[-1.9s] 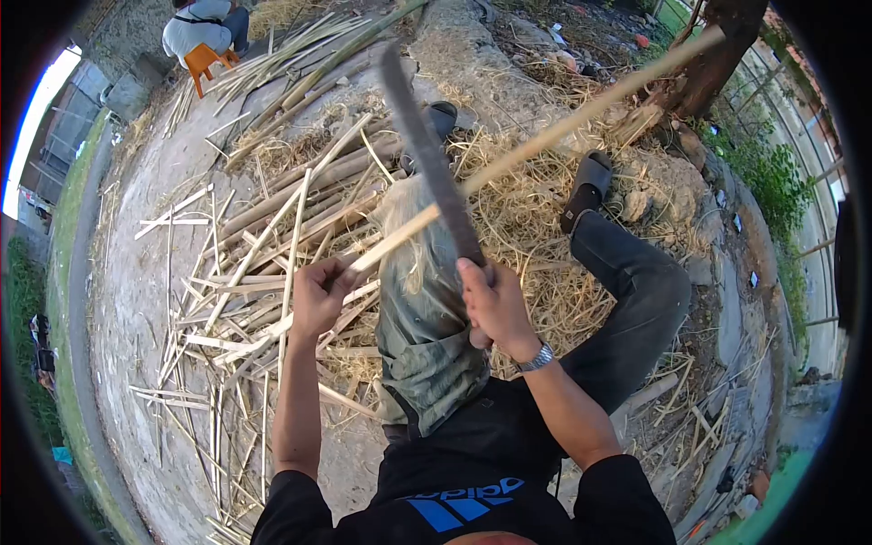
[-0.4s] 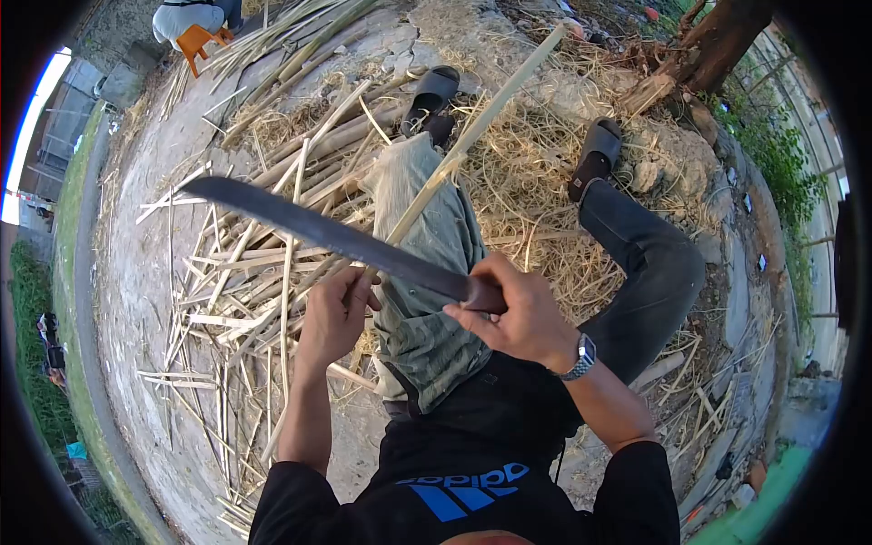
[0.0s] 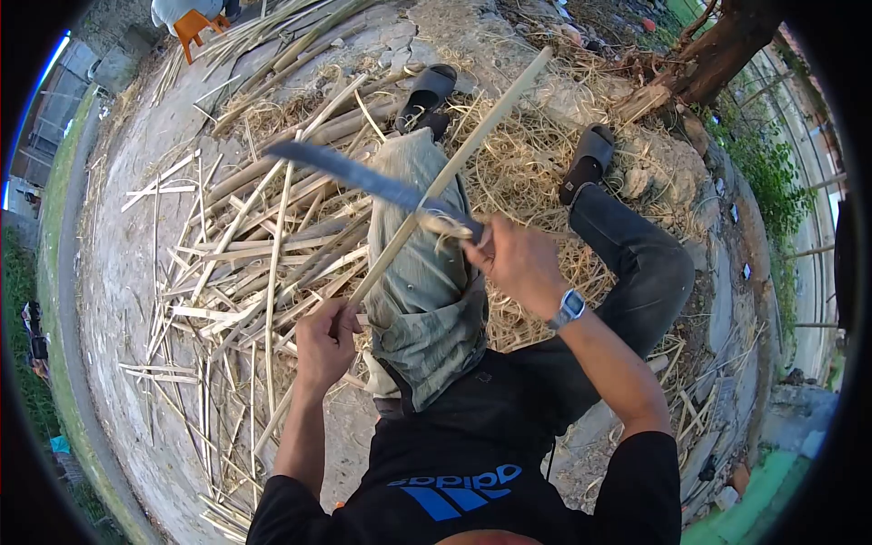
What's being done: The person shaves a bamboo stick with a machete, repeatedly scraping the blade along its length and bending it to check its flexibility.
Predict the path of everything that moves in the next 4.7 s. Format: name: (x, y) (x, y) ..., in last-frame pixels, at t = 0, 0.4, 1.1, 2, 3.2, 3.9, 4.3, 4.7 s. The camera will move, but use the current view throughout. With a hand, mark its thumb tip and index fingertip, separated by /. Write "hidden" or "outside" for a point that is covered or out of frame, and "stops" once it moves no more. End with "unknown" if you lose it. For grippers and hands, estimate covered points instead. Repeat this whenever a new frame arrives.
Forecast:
machete: (381, 187) (394, 178) (376, 187) (628, 113) (757, 93) (652, 187) (518, 186) (518, 186)
thin shaved bamboo strip: (402, 234) (404, 241) (400, 241) (374, 236) (600, 21) (461, 2) (505, 14) outside
left hand: (352, 304)/(357, 304) (346, 314)/(349, 313) (315, 334)/(319, 335) (268, 357)/(273, 363) (513, 8)/outside (292, 25)/(295, 7) (228, 14)/outside (91, 98)/(81, 87)
right hand: (457, 255)/(486, 244) (464, 234)/(497, 238) (475, 225)/(502, 229) (640, 156)/(624, 191) (706, 50)/(701, 62) (678, 152)/(678, 164) (709, 131)/(718, 121) (774, 171)/(784, 162)

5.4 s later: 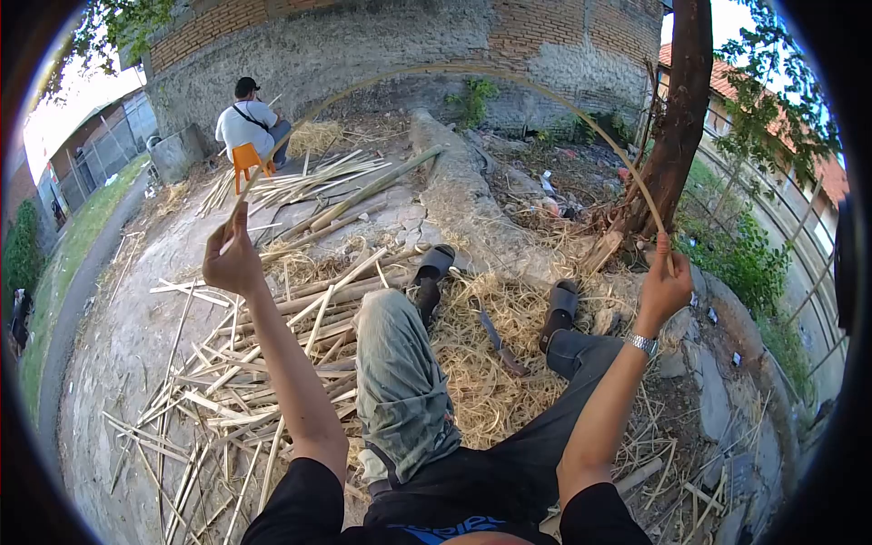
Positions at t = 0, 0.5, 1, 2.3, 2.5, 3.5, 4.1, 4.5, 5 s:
machete: (496, 339) (496, 339) (496, 339) (489, 331) (488, 331) hidden hidden hidden (528, 251)
thin shaved bamboo strip: (456, 68) (464, 174) (702, 471) hidden hidden hidden hidden hidden hidden
narrow dark-backed bamboo strip: hidden hidden (315, 340) (342, 323) (349, 332) (275, 336) stops
wide bamboo strip: hidden hidden hidden hidden hidden (366, 369) (362, 378) (324, 368) (261, 250)
left hand: (240, 203)/(232, 222) (246, 234)/(226, 234) (294, 339)/(276, 333) (338, 366)/(329, 352) (388, 384)/(386, 373) (355, 379)/(350, 368) (350, 388)/(346, 378) (307, 372)/(308, 369) (253, 305)/(253, 309)
right hand: (662, 232)/(659, 255) (670, 245)/(685, 250) (653, 490)/(629, 504) (504, 358)/(511, 349) (498, 364)/(509, 355) (500, 391)/(505, 395) (499, 393)/(500, 398) (500, 379)/(503, 387) (522, 278)/(517, 295)

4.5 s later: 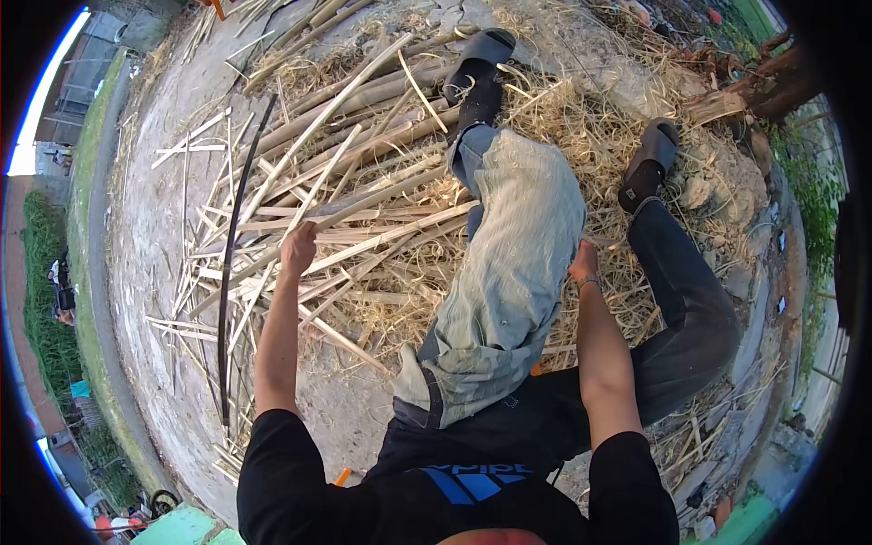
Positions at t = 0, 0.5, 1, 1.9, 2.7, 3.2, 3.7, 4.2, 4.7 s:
machete: hidden (665, 93) (831, 281) (805, 249) (694, 145) (732, 144) (676, 115) (669, 137) (708, 165)
wide bamboo strip: (334, 218) (176, 126) (624, 251) (442, 192) (478, 229) (485, 208) (503, 187) (487, 209) (489, 217)
left hand: (312, 230)/(313, 223) (190, 214)/(195, 215) (533, 325)/(532, 279) (358, 290)/(351, 271) (327, 290)/(306, 304) (334, 271)/(307, 288) (360, 253)/(330, 271) (371, 266)/(336, 271) (363, 265)/(333, 274)
right hand: (567, 237)/(568, 246) (644, 129)/(627, 147) (708, 242)/(720, 236) (688, 315)/(678, 308) (669, 235)/(651, 266) (688, 208)/(661, 238) (636, 199)/(618, 235) (638, 202)/(618, 238) (669, 218)/(646, 252)

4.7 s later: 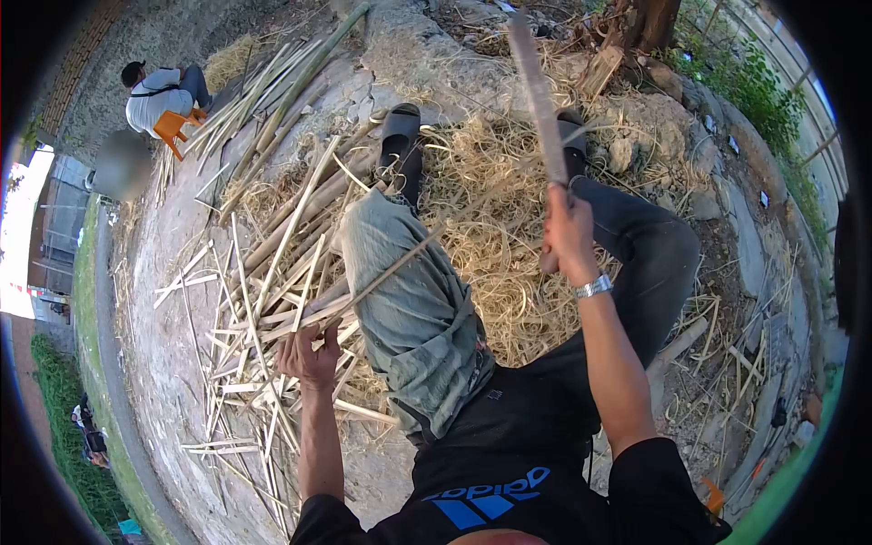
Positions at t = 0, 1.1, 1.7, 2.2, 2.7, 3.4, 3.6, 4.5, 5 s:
machete: (544, 120) (432, 145) (476, 139) (388, 218) (377, 212) (486, 163) (353, 230) (417, 186) (405, 193)
wide bamboo strip: (416, 249) (420, 243) (410, 248) (402, 247) (401, 257) (417, 245) (420, 248) (416, 226) (417, 238)
left hand: (336, 314)/(316, 327) (322, 327)/(310, 334) (307, 329)/(299, 335) (321, 324)/(310, 337) (341, 320)/(328, 329) (368, 293)/(357, 303) (378, 293)/(364, 303) (361, 298)/(357, 310) (359, 291)/(351, 297)
right hand: (552, 179)/(550, 217) (488, 216)/(512, 240) (517, 213)/(531, 239) (456, 272)/(476, 293) (433, 272)/(455, 290) (492, 208)/(497, 248) (420, 287)/(443, 307) (437, 243)/(451, 271) (432, 245)/(453, 269)

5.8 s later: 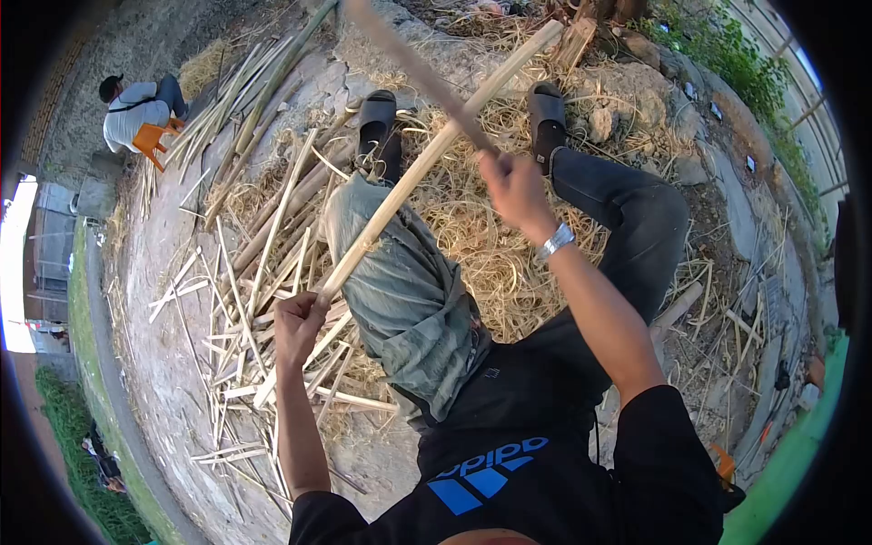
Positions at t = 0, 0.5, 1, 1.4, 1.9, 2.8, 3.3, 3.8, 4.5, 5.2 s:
machete: (429, 82) (368, 149) (353, 182) (400, 118) (348, 146) (399, 144) (365, 190) (340, 270) (394, 129) (530, 0)
wide bamboo strip: (388, 208) (371, 227) (370, 234) (366, 230) (374, 210) (398, 222) (382, 246) (383, 260) (383, 269) (364, 251)
left hand: (325, 293)/(327, 306) (339, 288)/(347, 304) (324, 302)/(319, 300) (304, 314)/(305, 341) (312, 293)/(310, 314) (318, 311)/(312, 331) (327, 337)/(296, 320) (357, 324)/(351, 333) (359, 330)/(352, 346) (328, 355)/(323, 366)
right hand: (478, 154)/(490, 186) (435, 198)/(462, 222) (419, 236)/(450, 251) (421, 187)/(445, 216) (405, 214)/(431, 240) (440, 217)/(457, 249) (427, 251)/(456, 254) (414, 303)/(447, 289) (445, 189)/(489, 195) (572, 65)/(583, 116)

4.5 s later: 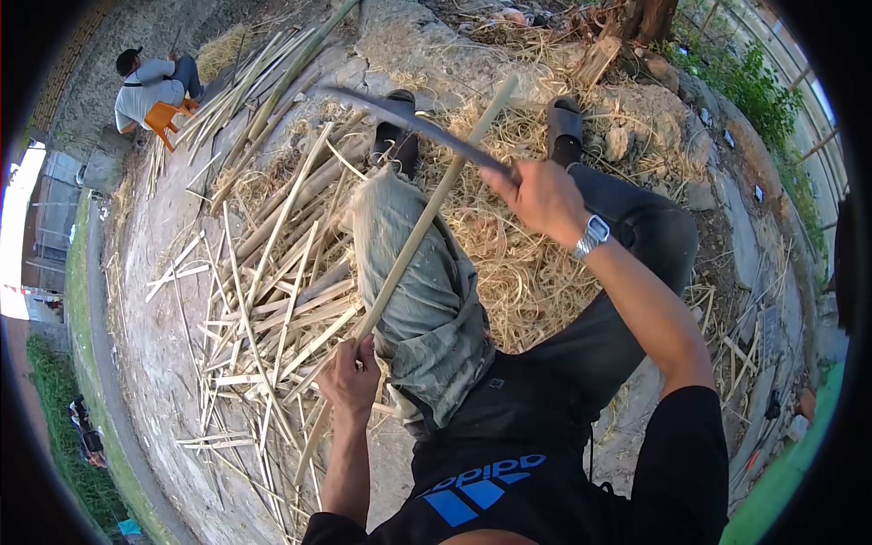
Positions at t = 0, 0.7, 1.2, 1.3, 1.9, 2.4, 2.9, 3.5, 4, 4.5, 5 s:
machete: (422, 129) (568, 17) (377, 194) (372, 202) (378, 171) (472, 71) (404, 130) (337, 258) (308, 382) (317, 331) (329, 261)
wide bamboo strip: (398, 270) (378, 250) (381, 271) (382, 271) (383, 265) (381, 273) (380, 266) (390, 315) (391, 312) (373, 298) (387, 318)
left hand: (367, 330)/(360, 345) (333, 352)/(327, 364) (378, 293)/(353, 277) (390, 284)/(362, 274) (368, 286)/(368, 297) (369, 297)/(367, 311) (350, 308)/(363, 345) (378, 332)/(391, 366) (379, 323)/(389, 359) (367, 312)/(381, 342) (387, 317)/(401, 344)
right hand: (469, 195)/(511, 206) (604, 85)/(608, 136) (447, 235)/(483, 244) (441, 245)/(478, 248) (454, 207)/(495, 207) (518, 113)/(546, 145) (483, 188)/(511, 216) (411, 285)/(453, 277) (394, 382)/(434, 344) (409, 341)/(455, 306) (425, 280)/(479, 261)

